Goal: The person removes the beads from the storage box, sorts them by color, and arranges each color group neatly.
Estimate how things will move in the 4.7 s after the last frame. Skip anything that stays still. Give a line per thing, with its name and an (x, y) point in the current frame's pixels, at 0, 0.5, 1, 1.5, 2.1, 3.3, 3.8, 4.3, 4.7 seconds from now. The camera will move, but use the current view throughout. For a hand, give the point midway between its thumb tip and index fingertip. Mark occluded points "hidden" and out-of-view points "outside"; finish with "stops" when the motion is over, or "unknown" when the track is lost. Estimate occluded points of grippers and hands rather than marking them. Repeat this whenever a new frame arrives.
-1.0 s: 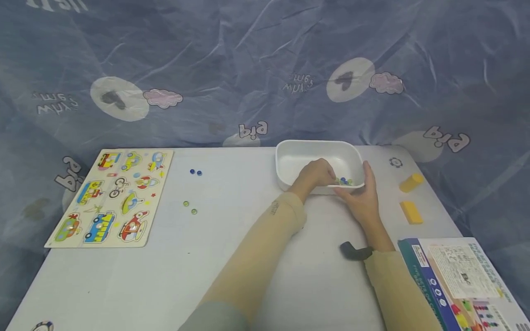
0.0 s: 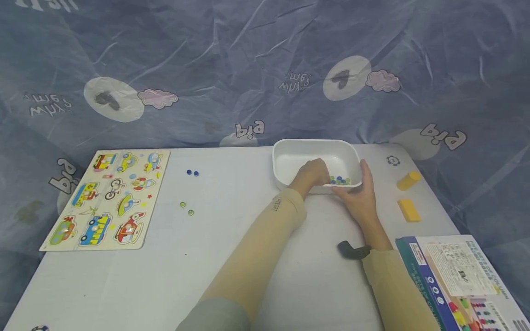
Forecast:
blue glass bead: hidden (334, 168) (334, 168) (243, 155) (204, 167) stops
left hand: (331, 184) (343, 170) (340, 167) (250, 156) (210, 167) (210, 172) (213, 159) (280, 156) (329, 166)

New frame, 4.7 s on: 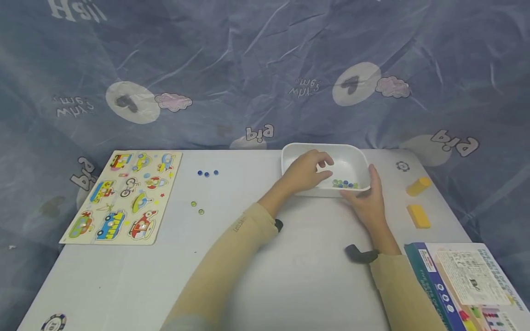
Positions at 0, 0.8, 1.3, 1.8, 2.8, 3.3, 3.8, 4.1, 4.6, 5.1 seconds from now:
green glass bead: hidden hidden hidden (335, 182) (346, 162) (334, 170) (236, 190) (221, 196) (217, 199) (217, 199)
left hand: (338, 169) (342, 177) (343, 180) (342, 182) (351, 162) (337, 171) (242, 191) (227, 196) stops

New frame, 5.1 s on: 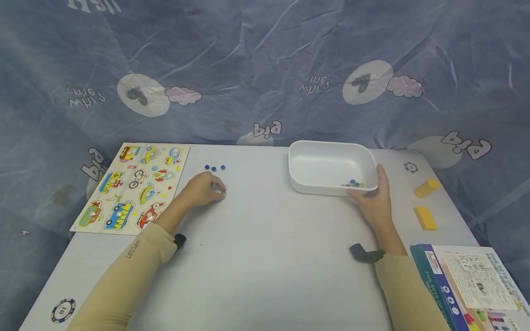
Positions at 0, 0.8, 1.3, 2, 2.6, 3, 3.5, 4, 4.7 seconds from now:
left hand: (230, 194) (225, 197) (214, 208) (221, 198) (220, 196) (245, 188) (323, 180) (354, 177) (351, 183)

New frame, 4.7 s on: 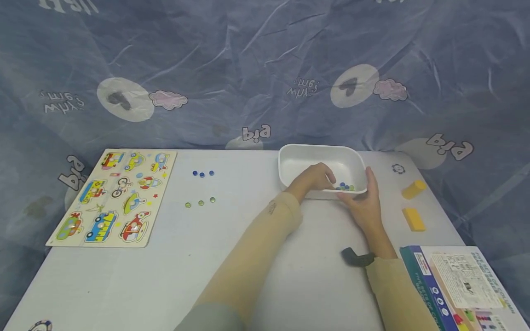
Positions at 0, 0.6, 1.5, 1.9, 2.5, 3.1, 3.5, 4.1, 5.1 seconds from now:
green glass bead: hidden (331, 187) (333, 172) (312, 171) (234, 180) (222, 196) stops
left hand: (341, 186) (339, 188) (340, 173) (318, 172) (242, 181) (227, 197) (229, 199) (231, 196) (327, 177)

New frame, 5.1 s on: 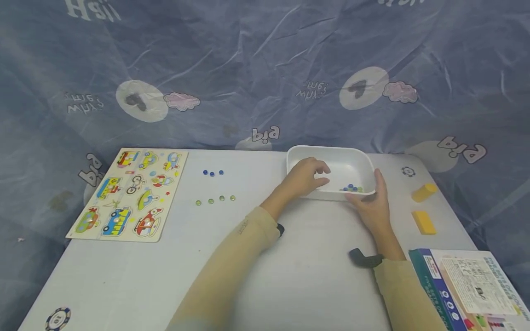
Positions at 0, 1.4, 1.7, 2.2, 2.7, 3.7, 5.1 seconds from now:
blue glass bead: hidden hidden hidden (343, 187) (346, 169) (230, 169) (230, 170)
left hand: (335, 177) (346, 196) (346, 195) (348, 190) (353, 169) (235, 168) (236, 170)

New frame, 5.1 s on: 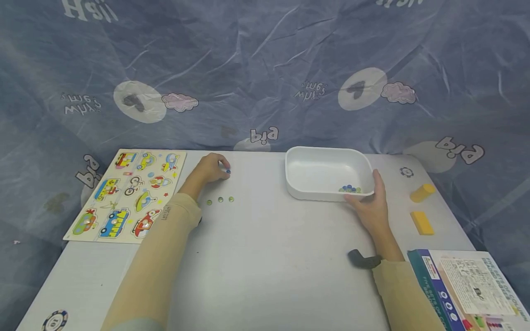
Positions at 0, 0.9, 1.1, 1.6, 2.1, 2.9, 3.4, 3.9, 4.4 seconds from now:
left hand: (235, 171) (328, 169) (342, 175) (345, 185) (346, 193) (347, 195) (348, 196) (350, 197) (355, 184)

